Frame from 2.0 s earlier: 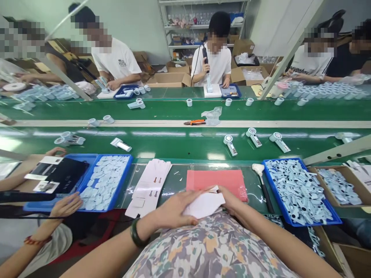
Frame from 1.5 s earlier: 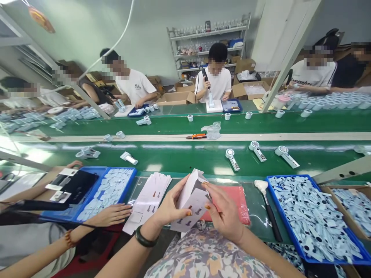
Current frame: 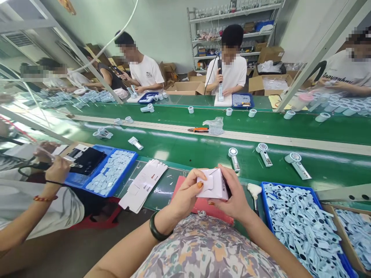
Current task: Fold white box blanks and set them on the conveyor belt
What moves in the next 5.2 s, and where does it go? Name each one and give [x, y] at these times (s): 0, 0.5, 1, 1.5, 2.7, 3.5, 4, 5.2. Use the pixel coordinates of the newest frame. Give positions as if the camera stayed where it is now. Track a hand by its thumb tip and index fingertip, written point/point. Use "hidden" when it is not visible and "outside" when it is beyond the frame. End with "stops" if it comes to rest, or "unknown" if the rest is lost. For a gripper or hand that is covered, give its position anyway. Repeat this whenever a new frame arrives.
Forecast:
white printed cardboard box: [212, 185] [219, 189] [210, 187] [199, 173] [231, 147] stops
white printed cardboard box: hidden hidden hidden hidden [145, 179] [162, 182] [165, 207] [179, 180]
left hand: [202, 184]/[204, 180] [220, 183]/[219, 172] [194, 174]/[202, 161] [192, 179]/[190, 159] unknown
right hand: [206, 200]/[217, 167] [214, 198]/[225, 170] [201, 198]/[214, 169] [197, 183]/[207, 162] [217, 167]/[225, 166] [171, 179]/[172, 181] [175, 212]/[172, 204] [187, 174]/[184, 172]

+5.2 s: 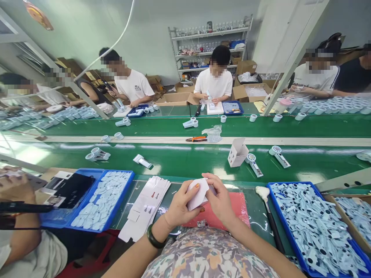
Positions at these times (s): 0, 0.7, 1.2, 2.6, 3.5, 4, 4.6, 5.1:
white printed cardboard box: [197, 194] [198, 191] [203, 196] [208, 163] [229, 152] stops
white printed cardboard box: hidden hidden hidden [147, 206] [147, 206] [142, 208] [192, 232] [192, 203]
left hand: [201, 206]/[198, 186] [191, 192]/[192, 188] [202, 194]/[202, 181] [191, 181]/[193, 179] [152, 213]/[148, 198] [137, 201]/[136, 193] [180, 250]/[190, 215] [195, 221]/[189, 184]
right hand: [205, 186]/[201, 184] [196, 204]/[202, 175] [203, 207]/[207, 180] [205, 168]/[214, 165] [174, 183]/[175, 181] [156, 190]/[157, 187] [197, 215]/[198, 215] [206, 209]/[202, 195]

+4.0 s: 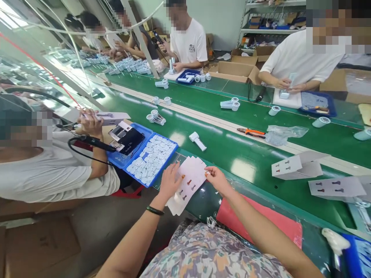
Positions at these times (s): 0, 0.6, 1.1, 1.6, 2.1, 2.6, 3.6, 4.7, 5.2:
white printed cardboard box: [187, 184] [249, 248] [295, 246] [284, 228] [289, 229] [307, 234] [303, 241] [254, 169] [280, 160]
left hand: [184, 176]/[182, 166] [251, 277]/[249, 228] [293, 270]/[271, 203] [295, 260]/[266, 197] [293, 266]/[277, 205] [297, 249]/[297, 223] [302, 239]/[298, 219] [243, 168]/[235, 165] [216, 178]/[207, 167]
right hand: [204, 173]/[204, 171] [257, 231]/[252, 227] [332, 277]/[342, 261] [317, 237]/[294, 205] [307, 229]/[300, 212] [348, 248]/[331, 209] [293, 254]/[331, 228] [265, 185]/[261, 187] [270, 166]/[290, 166]

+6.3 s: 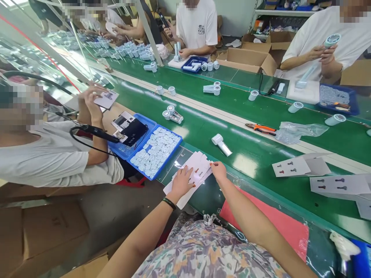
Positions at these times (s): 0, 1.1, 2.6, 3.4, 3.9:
white printed cardboard box: [189, 178] [282, 239] outside outside outside
left hand: [195, 185]/[193, 170] [272, 255]/[269, 216] outside/[369, 263] outside/[324, 238] [352, 274]/[335, 234]
right hand: [210, 162]/[212, 164] [306, 233]/[292, 229] outside/[362, 264] [333, 277]/outside [324, 274]/[370, 254]

